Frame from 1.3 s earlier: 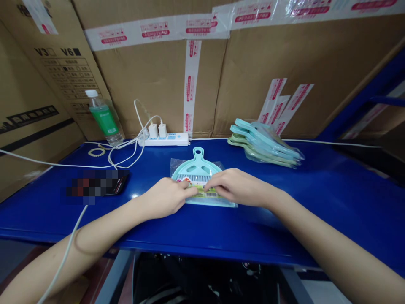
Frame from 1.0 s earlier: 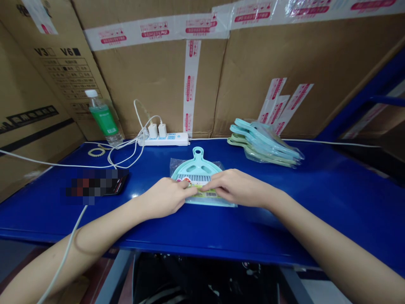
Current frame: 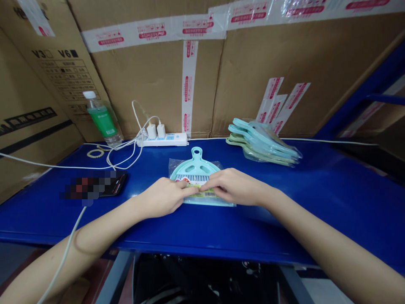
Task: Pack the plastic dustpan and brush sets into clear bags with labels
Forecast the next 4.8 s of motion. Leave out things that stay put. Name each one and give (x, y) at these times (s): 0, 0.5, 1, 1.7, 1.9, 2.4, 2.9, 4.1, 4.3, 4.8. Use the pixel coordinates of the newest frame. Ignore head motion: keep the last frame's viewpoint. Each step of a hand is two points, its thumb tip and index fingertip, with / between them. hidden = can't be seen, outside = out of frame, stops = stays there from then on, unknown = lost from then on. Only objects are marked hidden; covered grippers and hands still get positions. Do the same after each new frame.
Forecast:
left hand: (179, 195)/(197, 192) (179, 195)/(193, 193) (179, 195)/(197, 192) (178, 193)/(183, 193) (179, 194)/(186, 193) (180, 196)/(196, 193) (175, 192)/(185, 195) (171, 185)/(167, 196) (172, 186)/(167, 194) (183, 196)/(198, 191)
right hand: (215, 188)/(199, 196) (216, 187)/(208, 198) (215, 187)/(202, 195) (220, 186)/(218, 197) (216, 186)/(210, 196) (217, 189)/(203, 196) (224, 186)/(215, 196) (230, 181)/(232, 192) (224, 180)/(231, 190) (205, 185)/(217, 187)

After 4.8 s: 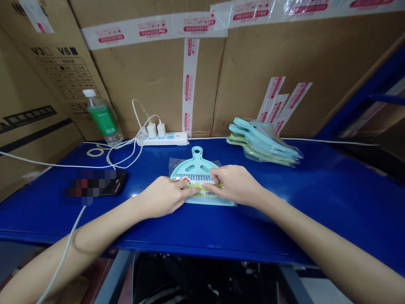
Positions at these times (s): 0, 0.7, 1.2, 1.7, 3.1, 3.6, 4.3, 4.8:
left hand: (183, 195)/(198, 190) (176, 191)/(188, 191) (167, 186)/(179, 191) (162, 184)/(174, 192) (157, 178)/(158, 179) (158, 171)/(162, 173) (167, 176)/(182, 172) (169, 181)/(188, 180)
right hand: (205, 185)/(217, 187) (211, 190)/(224, 185) (220, 189)/(230, 184) (227, 191)/(231, 183) (222, 169)/(232, 175) stops

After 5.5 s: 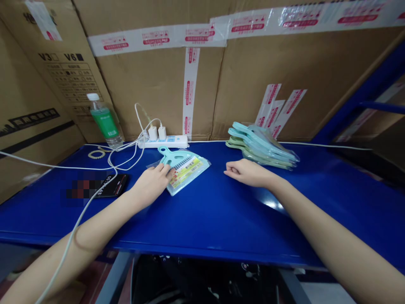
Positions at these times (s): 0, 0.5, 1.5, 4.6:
light blue dustpan and brush set in a clear labeled bag: (180, 168) (171, 164) (163, 163) (163, 163)
left hand: (160, 178)/(172, 172) (159, 175)/(166, 171) (185, 194)/(183, 197) (189, 206)/(177, 208)
right hand: (225, 172)/(234, 176) (225, 172)/(234, 176) (205, 184)/(218, 192) unknown

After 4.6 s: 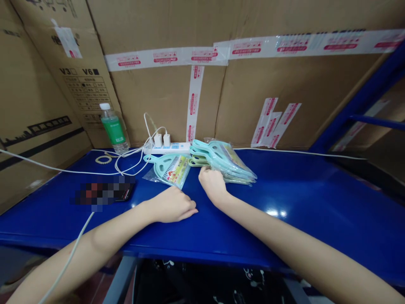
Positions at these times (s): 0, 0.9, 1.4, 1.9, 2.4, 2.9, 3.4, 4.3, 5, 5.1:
left hand: (195, 211)/(184, 213) (199, 215)/(190, 216) (206, 230)/(196, 229) (209, 235)/(196, 233) stops

